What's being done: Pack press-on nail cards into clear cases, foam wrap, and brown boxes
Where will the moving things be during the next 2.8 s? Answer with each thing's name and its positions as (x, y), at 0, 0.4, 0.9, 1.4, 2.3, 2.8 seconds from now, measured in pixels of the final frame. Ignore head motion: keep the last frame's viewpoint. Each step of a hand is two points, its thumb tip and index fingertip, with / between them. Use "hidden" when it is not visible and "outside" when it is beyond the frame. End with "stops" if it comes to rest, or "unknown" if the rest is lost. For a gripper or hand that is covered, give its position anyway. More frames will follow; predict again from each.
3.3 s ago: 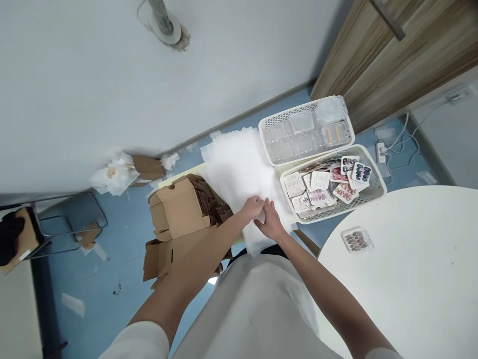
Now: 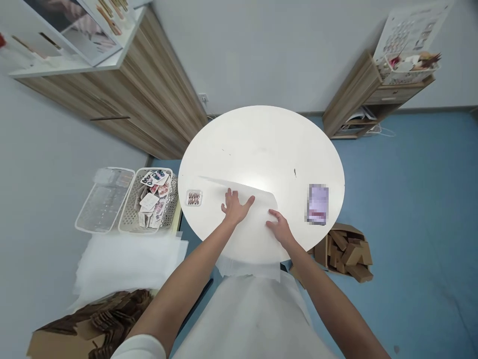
white foam wrap sheet: (245, 221) (255, 206) (260, 196) (253, 205) stops
clear case with press-on nail card: (194, 198) (194, 198) (194, 198) (194, 198) (194, 198) (222, 201)
left hand: (252, 198)/(238, 190) (261, 205)/(250, 182) (250, 230)/(248, 212) (247, 236)/(248, 220) (189, 212)/(186, 198) (211, 215)/(214, 199)
right hand: (270, 222)/(269, 210) (269, 220)/(273, 203) (269, 232)/(269, 218) (270, 232)/(267, 218) (192, 217)/(200, 199) (224, 219)/(231, 202)

